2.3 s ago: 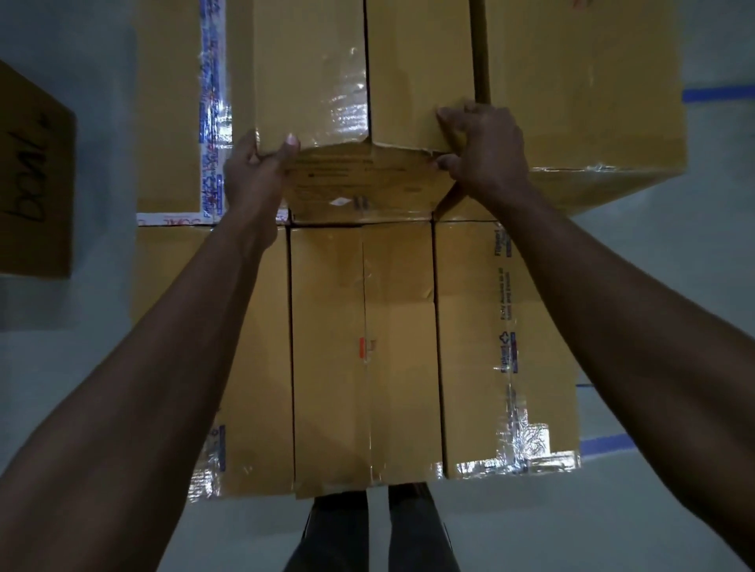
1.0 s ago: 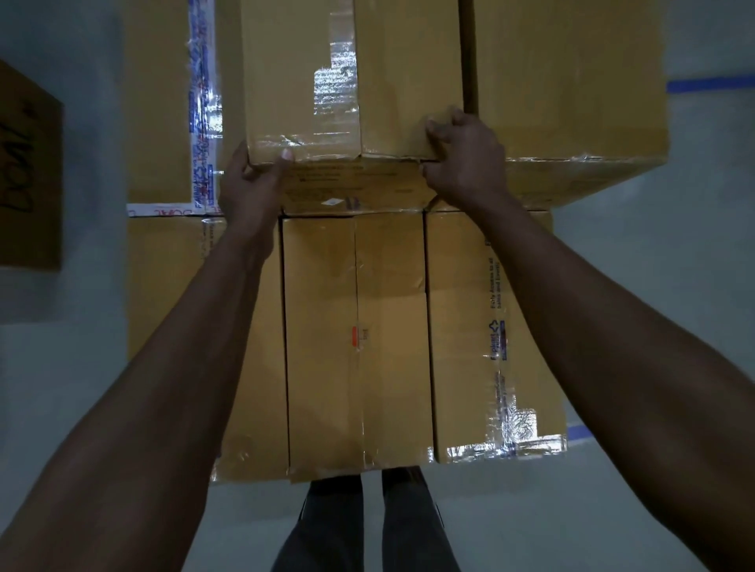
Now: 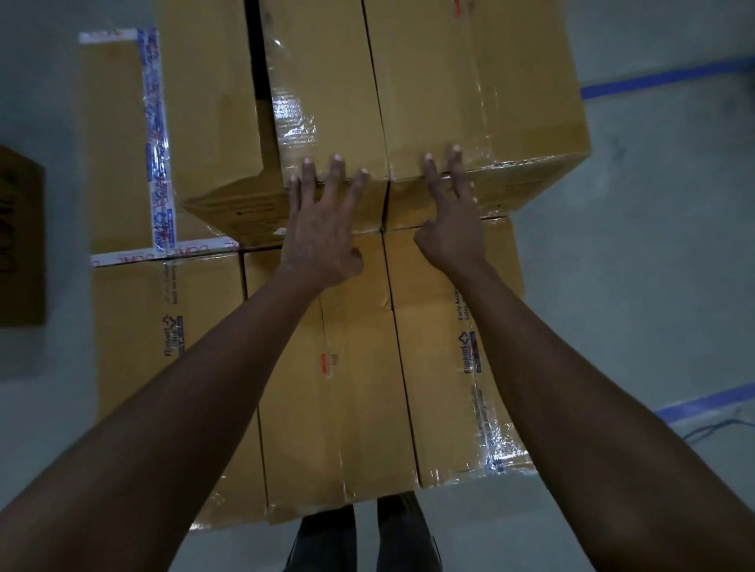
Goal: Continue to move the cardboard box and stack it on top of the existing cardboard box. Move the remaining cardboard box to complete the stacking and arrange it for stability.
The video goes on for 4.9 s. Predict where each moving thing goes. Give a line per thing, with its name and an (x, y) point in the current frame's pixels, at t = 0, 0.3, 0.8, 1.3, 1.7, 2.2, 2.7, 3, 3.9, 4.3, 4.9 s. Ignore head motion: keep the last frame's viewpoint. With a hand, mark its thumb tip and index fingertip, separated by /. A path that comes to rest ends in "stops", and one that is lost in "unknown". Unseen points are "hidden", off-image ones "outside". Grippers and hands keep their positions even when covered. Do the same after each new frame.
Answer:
cardboard box with loose top flaps: (281, 112) (287, 110) (280, 119) (283, 122) (282, 122) (284, 76) stops
left hand: (359, 254)/(361, 166) (371, 254)/(378, 167) (366, 254)/(376, 170) (369, 260)/(374, 166) (361, 260)/(373, 167) (377, 399)/(355, 323) outside outside outside unknown
right hand: (425, 231)/(430, 156) (436, 237)/(440, 156) (422, 199)/(432, 141) (436, 189)/(445, 151) (426, 182)/(437, 137) (414, 433)/(446, 380) outside outside outside outside outside

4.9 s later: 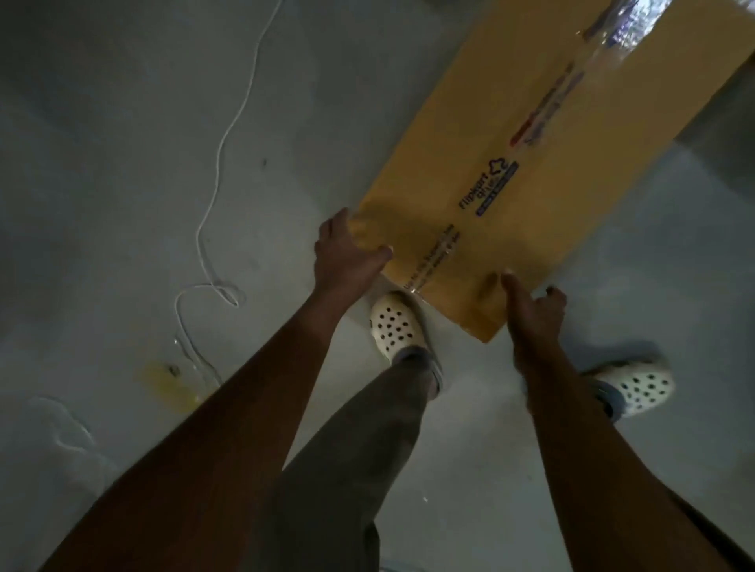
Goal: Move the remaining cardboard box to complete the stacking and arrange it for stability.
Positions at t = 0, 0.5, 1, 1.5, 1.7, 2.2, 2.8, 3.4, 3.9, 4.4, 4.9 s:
cardboard box with Flipkart tape: (543, 136) (558, 142) (730, 549) outside hidden hidden hidden hidden hidden hidden hidden
left hand: (393, 248)/(348, 212) (446, 251)/(405, 207) unknown
right hand: (504, 271)/(544, 290) (637, 323)/(647, 320) unknown

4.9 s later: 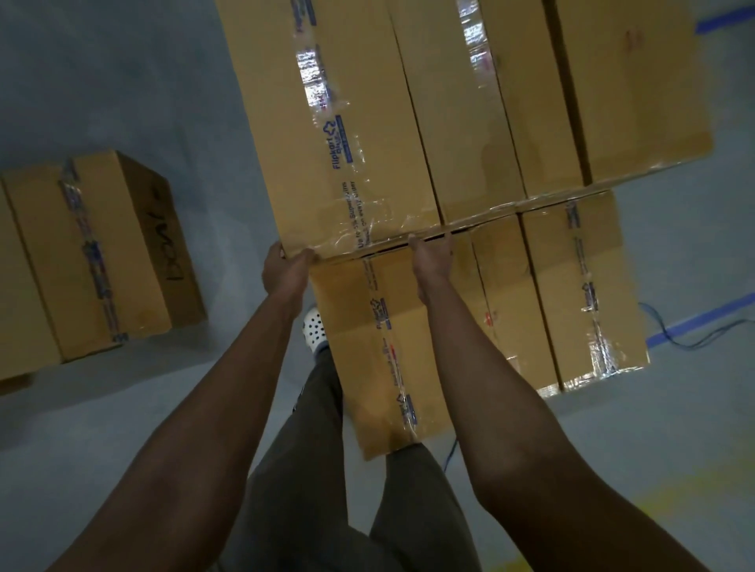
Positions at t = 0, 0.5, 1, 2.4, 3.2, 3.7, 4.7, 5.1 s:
cardboard box with Flipkart tape: (330, 130) (335, 127) (335, 124) (320, 142) stops
left hand: (312, 251)/(292, 241) (321, 256)/(291, 245) (327, 272)/(291, 245) outside outside outside outside outside
right hand: (410, 238)/(444, 233) (417, 221)/(416, 249) (423, 233)/(415, 257) outside/(148, 566) outside outside outside outside

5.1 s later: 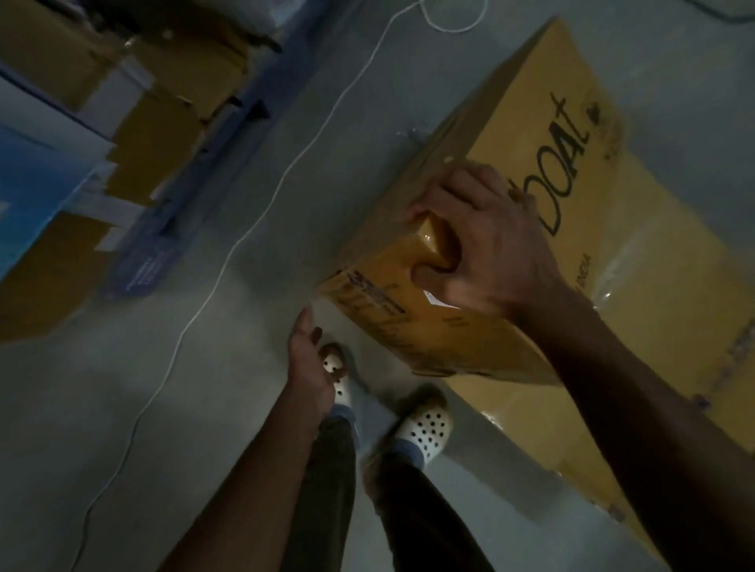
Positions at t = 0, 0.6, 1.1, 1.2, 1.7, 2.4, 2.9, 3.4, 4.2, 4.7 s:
boAt cardboard box with Flipkart tape: (484, 224) (544, 216) outside outside hidden hidden hidden hidden outside outside
left hand: (309, 307)/(321, 311) (476, 297)/(438, 272) unknown
right hand: (411, 268)/(416, 209) outside unknown

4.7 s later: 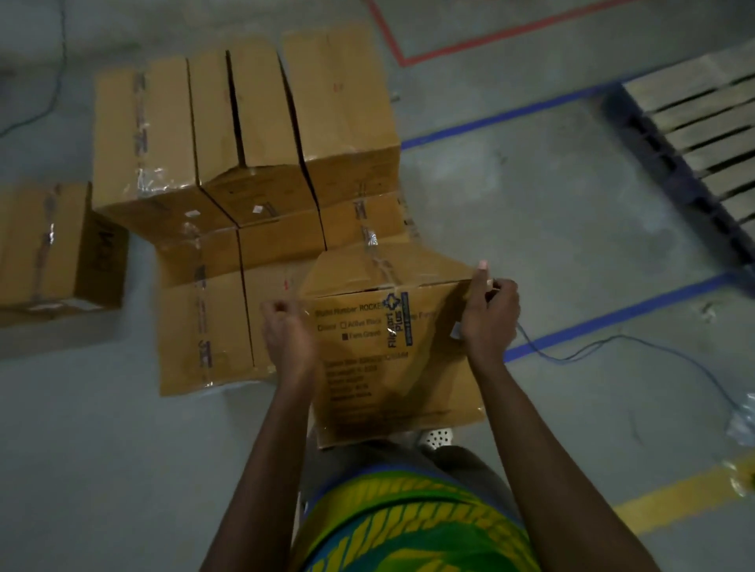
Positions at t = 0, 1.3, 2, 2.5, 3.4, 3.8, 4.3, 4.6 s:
boAt cardboard box with Flipkart tape: (395, 348) (382, 291) (386, 271) (381, 247) (380, 244) (380, 242) (375, 251) (375, 251)
left hand: (296, 300)/(292, 300) (340, 374)/(344, 374) (356, 354)/(356, 354) (340, 331)/(351, 335) (352, 329)/(333, 331) (346, 345)/(335, 341) (328, 413)/(328, 409) (248, 438)/(253, 433)
right hand: (485, 265)/(484, 287) (431, 337)/(457, 345) (426, 325)/(444, 343) (420, 293)/(439, 314) (412, 301)/(441, 312) (416, 323)/(452, 317) (386, 403)/(393, 398) (275, 422)/(281, 414)

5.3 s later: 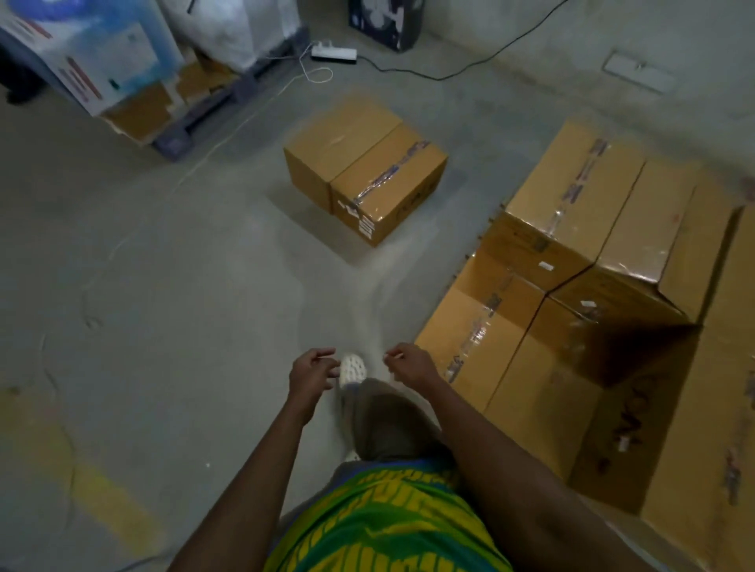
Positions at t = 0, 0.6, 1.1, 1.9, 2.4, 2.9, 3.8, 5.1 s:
cardboard box with barcode stickers: (389, 183) (389, 183) (389, 183) (400, 151) (358, 157) (371, 190) (542, 387) (587, 425)
left hand: (335, 366)/(336, 356) (280, 153)/(285, 153) (339, 168)/(342, 170) (365, 134)/(358, 134) (354, 55)/(350, 65) (367, 24)/(366, 36) (590, 271)/(579, 265) (564, 456)/(534, 432)
right hand: (386, 362)/(388, 363) (327, 176)/(329, 182) (383, 183)/(389, 189) (413, 161)/(417, 175) (410, 76)/(422, 120) (444, 120)/(453, 173) outside (624, 516)/(654, 540)

